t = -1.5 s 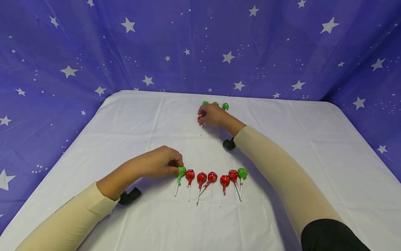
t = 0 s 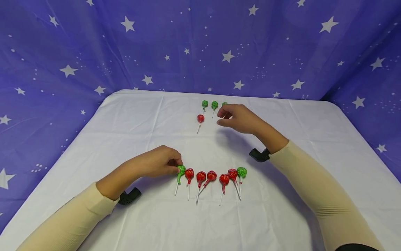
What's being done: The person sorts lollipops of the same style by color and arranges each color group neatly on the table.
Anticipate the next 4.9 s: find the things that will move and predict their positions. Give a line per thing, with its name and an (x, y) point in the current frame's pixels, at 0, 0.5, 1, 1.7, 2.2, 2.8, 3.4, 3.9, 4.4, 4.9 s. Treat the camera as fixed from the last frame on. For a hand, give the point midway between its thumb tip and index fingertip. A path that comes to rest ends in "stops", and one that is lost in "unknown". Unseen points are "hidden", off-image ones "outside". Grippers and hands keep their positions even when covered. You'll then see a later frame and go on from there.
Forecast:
green lollipop: (182, 169) (182, 169) (182, 169) (182, 170) (183, 170) (196, 143) (228, 120) (240, 104) (237, 103) (236, 107)
left hand: (177, 173) (177, 173) (177, 173) (179, 172) (179, 171) (195, 144) (226, 120) (239, 104) (237, 103) (236, 105)
right hand: (217, 122) (232, 146) (238, 166) (240, 174) stops

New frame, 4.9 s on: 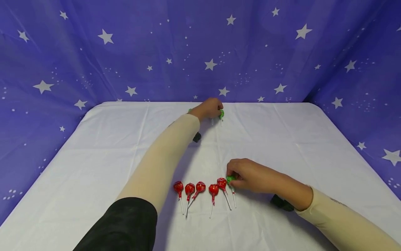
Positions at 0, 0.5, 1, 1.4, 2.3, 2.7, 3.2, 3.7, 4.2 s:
green lollipop: (230, 180) (230, 180) (230, 180) (230, 180) (230, 180) (230, 180) (229, 179) (232, 155) (230, 127)
left hand: (221, 111) (221, 109) (215, 110) (205, 127) (180, 174) (176, 189) stops
right hand: (229, 183) (230, 184) (229, 184) (228, 184) (228, 183) (228, 183) (228, 182) (231, 157) (230, 127)

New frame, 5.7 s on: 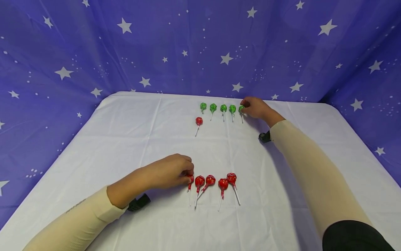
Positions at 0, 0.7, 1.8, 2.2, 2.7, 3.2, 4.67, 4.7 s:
red lollipop: (190, 179) (190, 179) (190, 179) (191, 180) (191, 175) (201, 135) (212, 123) (212, 123)
left hand: (188, 183) (188, 183) (188, 182) (188, 183) (190, 177) (201, 137) (213, 120) (213, 120)
right hand: (240, 107) (239, 109) (225, 175) (228, 182) stops

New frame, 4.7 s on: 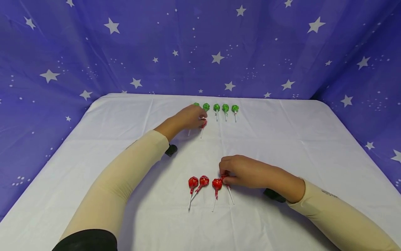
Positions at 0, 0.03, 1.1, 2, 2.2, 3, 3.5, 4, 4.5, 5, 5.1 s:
red lollipop: (224, 178) (224, 178) (224, 178) (224, 178) (223, 178) (227, 154) (222, 131) (217, 124) stops
left hand: (205, 120) (205, 120) (195, 150) (191, 184) stops
right hand: (221, 183) (221, 183) (221, 182) (221, 183) (220, 183) (225, 158) (221, 133) (217, 123) (215, 123) (218, 123) (219, 122)

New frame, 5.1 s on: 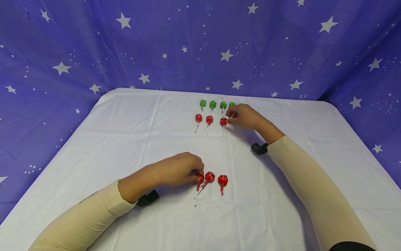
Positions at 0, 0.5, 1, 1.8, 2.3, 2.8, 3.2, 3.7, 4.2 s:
red lollipop: (200, 178) (200, 178) (200, 178) (200, 178) (201, 179) (209, 149) (228, 126) (235, 120) (236, 122)
left hand: (197, 181) (197, 181) (198, 181) (198, 181) (198, 180) (207, 150) (228, 127) (235, 121) (235, 122)
right hand: (227, 120) (227, 130) (218, 165) (221, 183) stops

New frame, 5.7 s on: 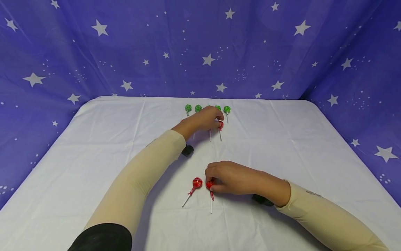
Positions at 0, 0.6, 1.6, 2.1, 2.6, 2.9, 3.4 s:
red lollipop: (209, 185) (210, 185) (218, 175) (217, 174) (217, 168) (217, 161) (226, 139)
left hand: (222, 123) (215, 124) (197, 175) (195, 187) stops
right hand: (209, 189) (209, 189) (216, 179) (215, 178) (216, 172) (216, 164) (226, 142)

